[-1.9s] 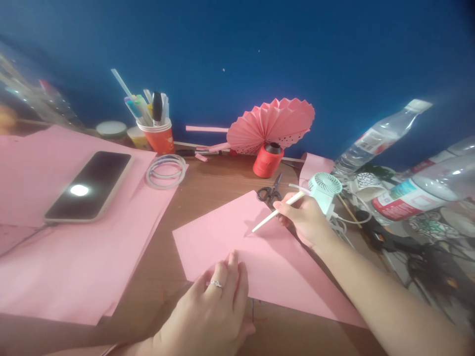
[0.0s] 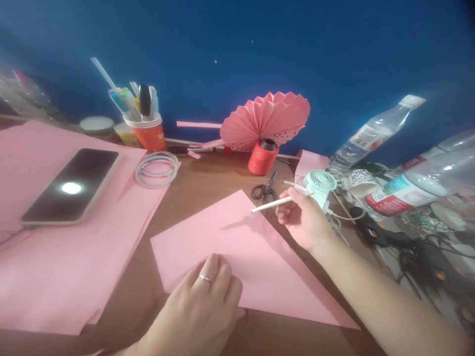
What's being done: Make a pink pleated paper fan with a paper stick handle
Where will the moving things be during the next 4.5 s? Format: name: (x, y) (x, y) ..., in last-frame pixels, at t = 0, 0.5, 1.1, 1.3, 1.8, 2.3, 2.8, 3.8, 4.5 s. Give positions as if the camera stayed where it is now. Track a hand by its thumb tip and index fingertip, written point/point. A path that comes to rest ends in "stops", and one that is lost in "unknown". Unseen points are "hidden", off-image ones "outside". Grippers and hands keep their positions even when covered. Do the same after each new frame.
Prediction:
white craft knife: (281, 202) (272, 204) (275, 212) (275, 212) (275, 211) stops
rectangular pink paper strip: (197, 238) (189, 244) (201, 240) stops
left hand: (239, 303)/(230, 284) (228, 288)/(242, 263) (232, 290)/(245, 261) stops
right hand: (287, 189)/(284, 196) (267, 197)/(278, 205) (266, 208)/(271, 214) stops

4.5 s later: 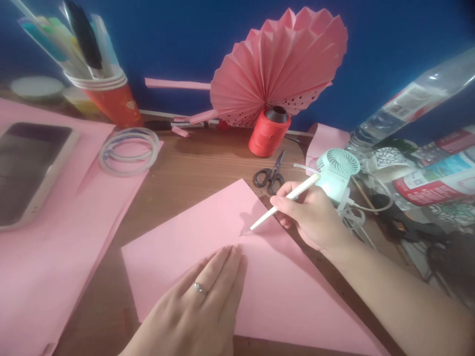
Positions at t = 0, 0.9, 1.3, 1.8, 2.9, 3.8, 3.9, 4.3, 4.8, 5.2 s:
white craft knife: (285, 202) (282, 206) (283, 206) (286, 204) (291, 200) (295, 197) (296, 197) (296, 195) (298, 193) (301, 192)
pink paper folded into a triangle: (284, 297) (275, 302) stops
left hand: (227, 310)/(248, 270) (235, 308)/(247, 268) (236, 308)/(244, 266) (237, 307)/(245, 266) (231, 303)/(245, 266) (229, 304)/(243, 267) (229, 304)/(244, 267) (228, 301)/(244, 266) (228, 304)/(244, 266) (227, 305)/(245, 267)
right hand: (271, 199)/(280, 205) (268, 206)/(276, 210) (269, 203)/(276, 208) (272, 200)/(280, 207) (277, 195)/(285, 202) (281, 191)/(290, 198) (281, 191)/(290, 197) (282, 190)/(291, 195) (284, 189)/(293, 194) (288, 186)/(299, 192)

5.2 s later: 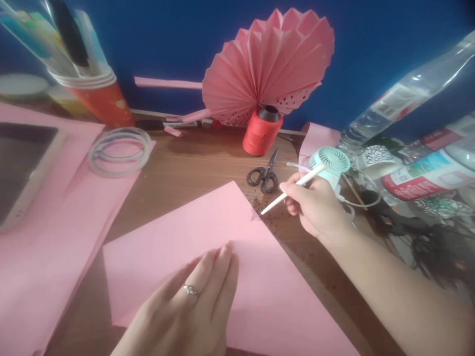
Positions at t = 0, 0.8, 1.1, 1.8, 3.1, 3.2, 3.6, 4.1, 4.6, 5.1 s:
white craft knife: (292, 190) (283, 197) (278, 195) (278, 198) stops
rectangular pink paper strip: (173, 243) (150, 262) (156, 263) stops
left hand: (221, 304)/(239, 266) (219, 291)/(230, 265) (237, 306)/(245, 270) (239, 304)/(243, 271) (230, 300)/(243, 260) (231, 297)/(243, 259) (228, 300)/(243, 261) (231, 300)/(242, 259) stops
right hand: (280, 185)/(291, 190) (274, 190)/(281, 195) (272, 185)/(277, 192) (271, 191)/(276, 196) (266, 197)/(272, 200) stops

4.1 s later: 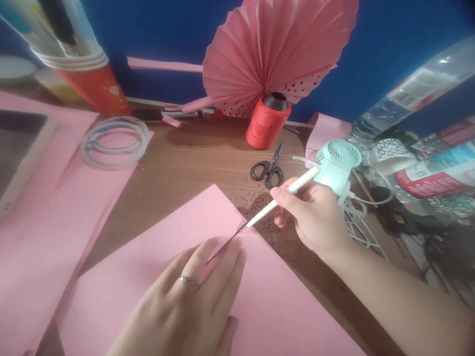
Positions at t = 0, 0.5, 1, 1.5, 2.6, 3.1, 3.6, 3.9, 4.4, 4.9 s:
white craft knife: (283, 198) (282, 198) (283, 197) (283, 196) (282, 196) (283, 196) (280, 193) (280, 193) (282, 192) (286, 188)
right hand: (274, 193)/(279, 195) (274, 192)/(279, 195) (273, 193)/(278, 195) (274, 192)/(280, 191) (275, 190)/(280, 190) (275, 189)/(280, 191) (271, 188)/(277, 190) (271, 186)/(276, 188) (273, 184)/(279, 188) (275, 182)/(282, 186)

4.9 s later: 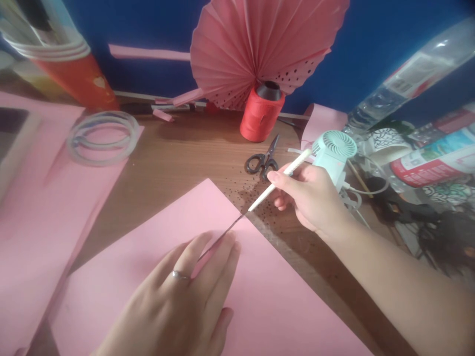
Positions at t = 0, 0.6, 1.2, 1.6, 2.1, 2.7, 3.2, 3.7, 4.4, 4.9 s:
white craft knife: (280, 180) (309, 178) (254, 222) (259, 215) (255, 212) (254, 205) (237, 223) (241, 222) (241, 218) (272, 191)
pink paper folded into a triangle: (269, 305) (269, 305) (224, 263) (239, 260) (237, 260) (230, 249) (234, 231) (239, 222) (260, 208) (232, 232)
rectangular pink paper strip: (144, 260) (144, 260) (110, 263) (159, 278) (156, 283) (138, 277) (155, 225) (128, 234) (59, 258) (59, 258)
left hand: (225, 299)/(240, 253) (229, 300)/(239, 253) (188, 239)/(210, 219) (173, 222)/(202, 204) (173, 226)/(205, 207) (187, 234)/(196, 188) (196, 240)/(205, 199) unknown
right hand: (268, 174)/(276, 178) (291, 177)/(287, 166) (252, 249)/(234, 226) (272, 239)/(245, 220) (267, 240)/(242, 222) (251, 239)/(240, 211) (221, 270)/(219, 230) (226, 270)/(224, 223) (229, 268)/(223, 213) (260, 230)/(259, 185)

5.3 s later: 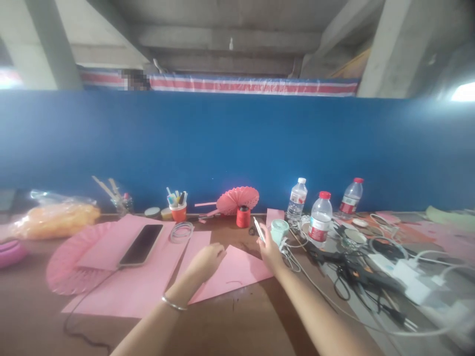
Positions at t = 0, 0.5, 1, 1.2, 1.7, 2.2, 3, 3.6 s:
white craft knife: (260, 231) (257, 233) (257, 236) (255, 236) (253, 236) (255, 238) (267, 242) (267, 242)
pink paper folded into a triangle: (236, 270) (240, 270) (240, 271) (232, 271) (232, 271) (238, 267) (227, 247) (228, 239)
left hand: (223, 253)/(221, 263) (231, 278)/(234, 274) (227, 267)/(229, 270) (205, 252)/(207, 253) (217, 257)/(210, 239) (242, 286)/(251, 269) (217, 244)/(212, 233) (212, 243)/(214, 235)
right hand: (262, 240)/(258, 230) (262, 237)/(260, 248) (258, 242)/(257, 231) (258, 243)/(255, 234) (257, 244)/(253, 235) (260, 248)/(250, 235) (242, 247)/(241, 255) (251, 241)/(246, 247)

